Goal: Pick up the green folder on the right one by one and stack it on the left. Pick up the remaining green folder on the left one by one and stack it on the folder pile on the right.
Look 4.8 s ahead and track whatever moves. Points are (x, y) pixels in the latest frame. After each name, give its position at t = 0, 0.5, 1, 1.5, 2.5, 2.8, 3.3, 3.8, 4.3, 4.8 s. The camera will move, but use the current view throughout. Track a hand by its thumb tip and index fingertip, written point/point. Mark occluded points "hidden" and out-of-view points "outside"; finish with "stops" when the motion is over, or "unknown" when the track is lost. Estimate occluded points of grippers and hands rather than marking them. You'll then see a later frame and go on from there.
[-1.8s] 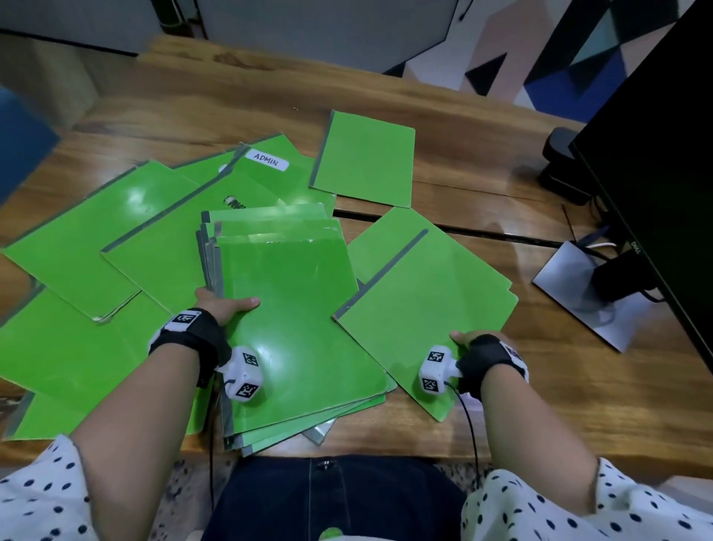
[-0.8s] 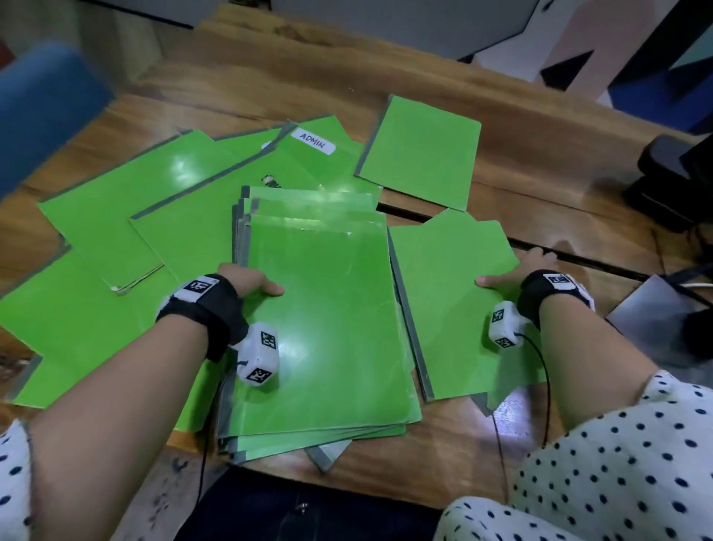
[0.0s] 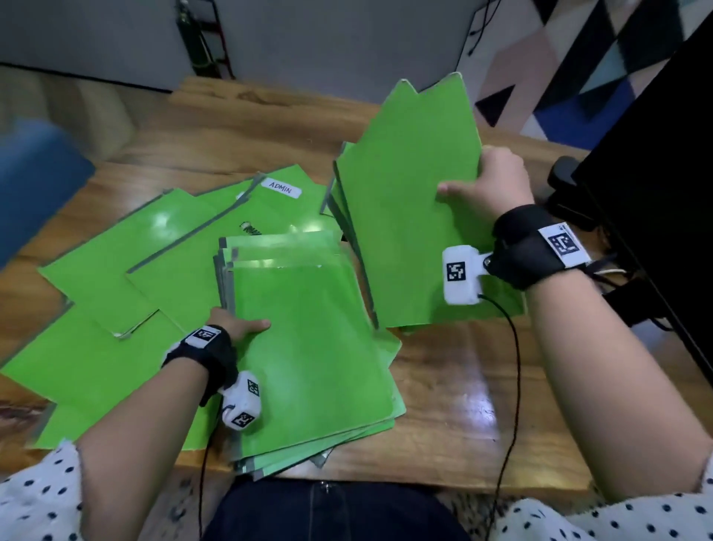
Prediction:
thick stack of green folders: (310, 346) (314, 352) (328, 332) (347, 300) (399, 290) (401, 293) (410, 286) (421, 285) (422, 285) (416, 295)
plain green folder: (421, 212) (343, 339) (334, 331) hidden hidden hidden hidden hidden hidden hidden
green folder with scribbled label: (189, 268) (189, 268) (189, 268) (189, 268) (287, 322) (280, 332) (274, 290) (258, 229) (273, 302) (283, 227)
green folder with grey spine: (384, 348) (384, 348) (384, 348) (384, 348) (384, 348) (384, 348) (384, 348) (282, 354) (191, 302) (230, 151)
left hand: (269, 324)/(223, 320) (271, 298)/(228, 327) (295, 294)/(256, 311) (295, 251)/(270, 280) (267, 330)/(235, 292) (259, 332)/(225, 314) (248, 262)/(228, 231) (226, 220)/(203, 196) (248, 330)/(224, 334) (244, 234)/(226, 211)
right hand: (436, 190)/(461, 177) (374, 332)/(394, 315) (357, 296)/(386, 298) (375, 279)/(392, 282) (421, 249)/(448, 263) (419, 250)/(448, 261) (426, 249)/(454, 263) (434, 248)/(467, 262) (433, 247)/(468, 258) (436, 252)/(466, 270)

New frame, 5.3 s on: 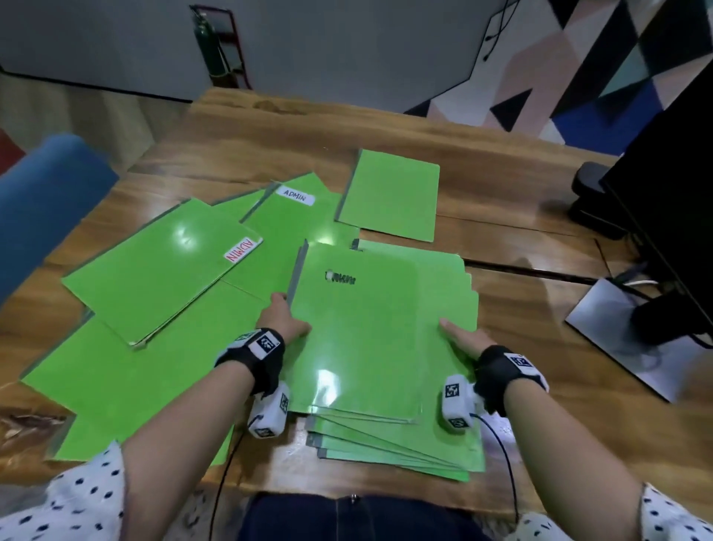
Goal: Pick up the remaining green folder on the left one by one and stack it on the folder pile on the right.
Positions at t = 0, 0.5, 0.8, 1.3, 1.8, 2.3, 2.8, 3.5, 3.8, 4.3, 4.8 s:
thick stack of green folders: (429, 351) (396, 351) (398, 348) (406, 344) (422, 324) (427, 311) (431, 310) (437, 291) (431, 311) (390, 356) (395, 348)
green folder with scribbled label: (356, 332) (396, 344) (396, 342) (402, 339) (418, 321) (423, 309) (427, 308) (435, 291) (430, 311) hidden hidden
green folder with black ADMIN label: (287, 232) (287, 232) (287, 232) (248, 260) (218, 298) (223, 337) (241, 331) (257, 323) (292, 206) (366, 335) (380, 340)
green folder with grey spine: (128, 363) (128, 363) (146, 364) (204, 352) (182, 364) (182, 364) (258, 413) (300, 402) (304, 309) hidden hidden
green folder with black HR label: hidden hidden hidden (60, 380) (60, 380) (60, 380) (60, 380) (60, 380) (60, 380) (60, 380) (137, 366)
left hand: (311, 327)/(286, 300) (308, 314)/(280, 301) (279, 338)/(242, 316) (289, 325)/(279, 296) (298, 377)/(291, 355) (279, 386)/(287, 342) (231, 352)/(181, 344) (280, 302)/(267, 284) (264, 212)/(255, 192) (324, 354)/(311, 318) (246, 344)/(202, 327)
right hand: (436, 321)/(461, 340) (420, 332)/(450, 344) (417, 333)/(449, 346) (425, 329)/(463, 340) (434, 304)/(475, 308) (436, 289)/(482, 290) (439, 285)/(489, 277) (453, 262)/(505, 240) (446, 293)/(499, 283) (423, 297)/(443, 325) (414, 322)/(443, 342)

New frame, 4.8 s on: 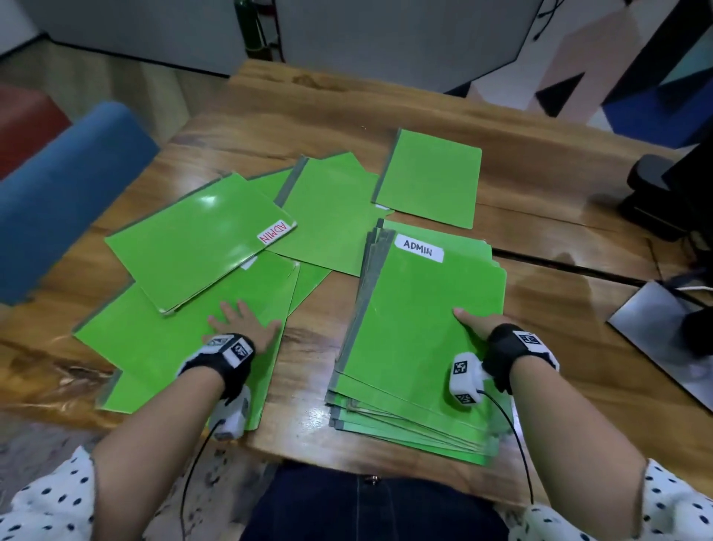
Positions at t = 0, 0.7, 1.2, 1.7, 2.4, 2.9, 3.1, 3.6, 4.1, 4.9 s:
thick stack of green folders: (426, 335) (425, 335) (424, 334) (424, 335) (424, 339) (443, 353) (421, 344) (425, 339) (426, 334) (429, 334)
green folder with red ADMIN label: (200, 240) (209, 244) (269, 292) (283, 314) (267, 235) (368, 292) (403, 315) (426, 327) stops
green folder with black HR label: (184, 329) (271, 339) (271, 339) (274, 405) (52, 300) (373, 389) (399, 415) (409, 427) stops
plain green folder: hidden (152, 327) (152, 327) (152, 327) (152, 327) (152, 327) (152, 327) (211, 329) (270, 330) (279, 276)
left hand: (280, 318)/(238, 298) (218, 307)/(215, 279) (321, 337)/(303, 337) (240, 331)/(198, 317) (196, 200)/(200, 172) (327, 290)/(303, 268) (360, 326)/(339, 282) (307, 308)/(272, 289) (276, 316)/(247, 297) (246, 267)/(222, 238)
right hand: (449, 310)/(476, 333) (450, 314)/(482, 334) (449, 313)/(481, 333) (451, 313)/(483, 332) (451, 314)/(482, 334) (469, 300)/(484, 331) (464, 301)/(481, 327) (452, 324)/(479, 337) stops

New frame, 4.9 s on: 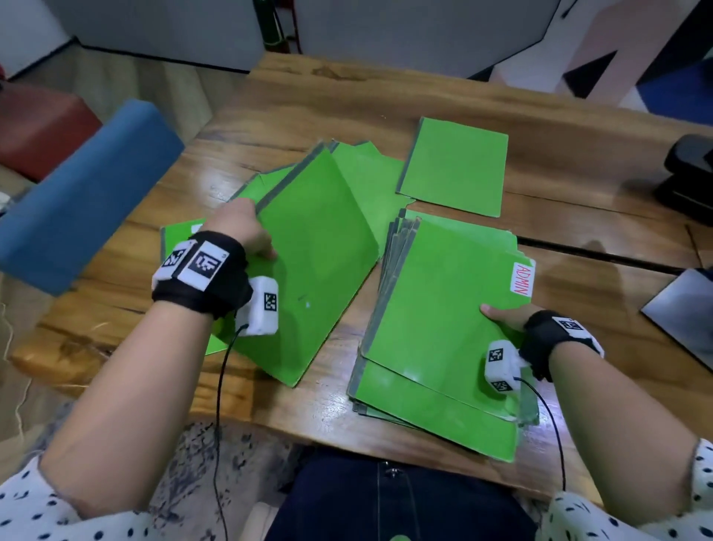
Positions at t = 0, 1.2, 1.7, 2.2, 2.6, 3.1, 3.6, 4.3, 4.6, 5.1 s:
thick stack of green folders: (451, 323) (442, 329) (458, 366) (440, 340) (445, 332) (446, 325) stops
green folder with red ADMIN label: (448, 315) (445, 314) (482, 336) (522, 284) hidden hidden hidden hidden hidden hidden
plain green folder: (306, 262) (331, 192) (406, 238) (430, 306) (461, 310) (442, 311) (436, 310) (436, 294) (414, 288) (405, 290)
green folder with SECURITY label: (368, 184) (387, 170) (518, 223) (505, 312) hidden hidden hidden hidden hidden hidden
green folder with red H.R. and blank labels: (178, 240) (178, 240) (178, 240) (178, 240) (178, 240) (257, 289) (261, 308) (340, 203) (342, 226) (342, 230)
green folder with torn label: (287, 182) (287, 182) (287, 182) (287, 182) (287, 182) (287, 182) (287, 182) (349, 165) (372, 159) (368, 161)
left hand: (272, 256)/(249, 228) (300, 197)/(279, 175) (351, 237)/(331, 207) (375, 303)/(352, 274) (392, 294)/(368, 285) (321, 304)/(302, 303) (259, 307)/(188, 299) (317, 193)/(303, 151) (330, 201)/(313, 180) (332, 204)/(313, 175)
right hand: (475, 310)/(511, 321) (479, 311)/(504, 328) (500, 305)/(504, 325) (488, 303)/(498, 320) (470, 315)/(515, 324) stops

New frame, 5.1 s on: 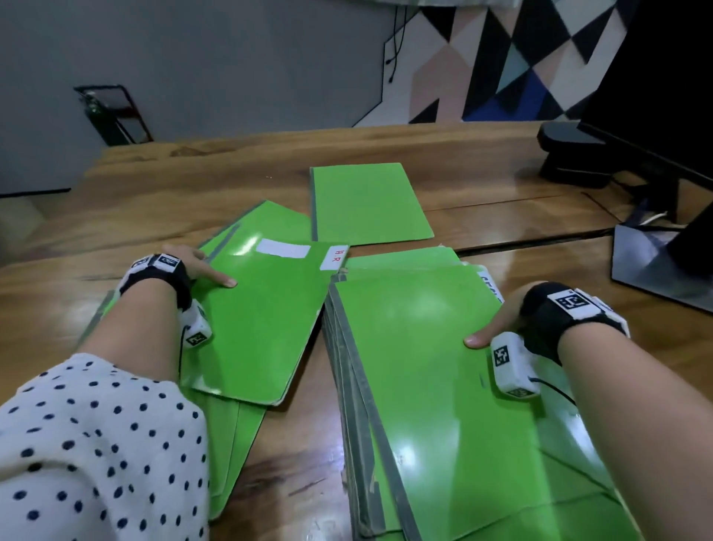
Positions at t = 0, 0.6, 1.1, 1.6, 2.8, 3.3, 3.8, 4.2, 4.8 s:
thick stack of green folders: (446, 385) (446, 386) (476, 404) (480, 400) (439, 380) (444, 375) (446, 388) (446, 412) (437, 390)
green folder with red H.R. and blank labels: (262, 312) (229, 247) hidden hidden (490, 348) (499, 322) (505, 333) (505, 403) (461, 416)
green folder with torn label: (267, 221) (270, 166) (340, 77) (490, 356) hidden hidden hidden hidden hidden
light green folder: (368, 202) (368, 202) (368, 202) (368, 202) (386, 199) (386, 200) (389, 173) (358, 251) (201, 383)
green folders with handwritten cover: (228, 435) (228, 435) (228, 435) (228, 435) (228, 435) (228, 435) (228, 435) (228, 435) (96, 349)
left hand: (237, 285)/(201, 259) (189, 230)/(163, 196) (295, 234)/(243, 211) (314, 345)/(260, 334) (350, 224)/(323, 221) (351, 248)/(332, 248) (335, 201)/(338, 199) (243, 285)/(258, 270) (124, 429)/(51, 449)
right hand: (474, 355)/(511, 340) (464, 353)/(510, 348) (501, 301)/(510, 332) (495, 302)/(504, 331) (462, 329)/(484, 330) (463, 329)/(482, 335) (457, 324)/(482, 331) (462, 325)/(509, 326) (460, 334)/(492, 356)

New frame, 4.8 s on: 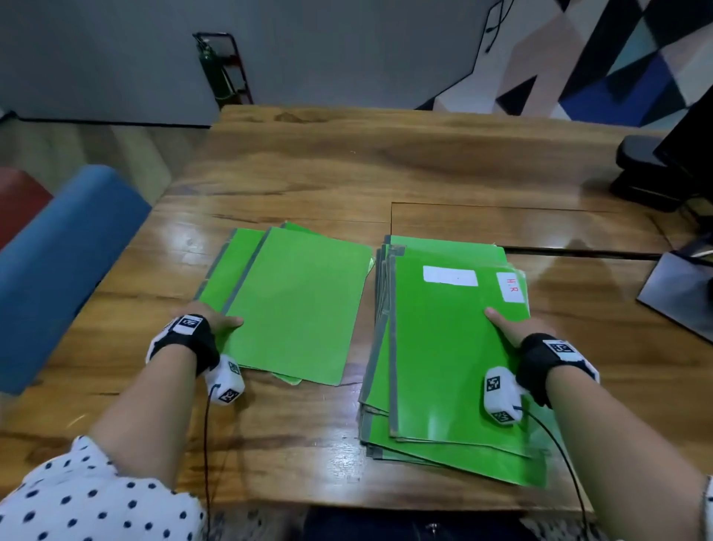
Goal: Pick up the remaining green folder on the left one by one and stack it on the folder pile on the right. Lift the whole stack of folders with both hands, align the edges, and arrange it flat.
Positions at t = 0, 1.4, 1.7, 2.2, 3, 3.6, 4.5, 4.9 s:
thick stack of green folders: (455, 351) (454, 352) (455, 361) (451, 356) (433, 312) (450, 209) stops
light green folder: (299, 303) (324, 250) (396, 180) (485, 356) (490, 309) hidden hidden hidden
green folders with handwritten cover: (232, 268) (297, 163) (327, 57) (398, 273) hidden hidden hidden hidden
left hand: (246, 321)/(203, 323) (271, 266)/(249, 251) (309, 216)/(286, 200) (414, 332)/(365, 334) (399, 279)/(369, 290) (405, 242)/(332, 207) (372, 143)/(367, 146) (363, 153)/(368, 149)
right hand: (483, 314)/(506, 337) (487, 317)/(508, 339) (501, 294)/(509, 323) (507, 291)/(511, 311) (461, 261)/(487, 264) (508, 244)/(505, 218) (534, 137)/(530, 131) (570, 141)/(518, 155)

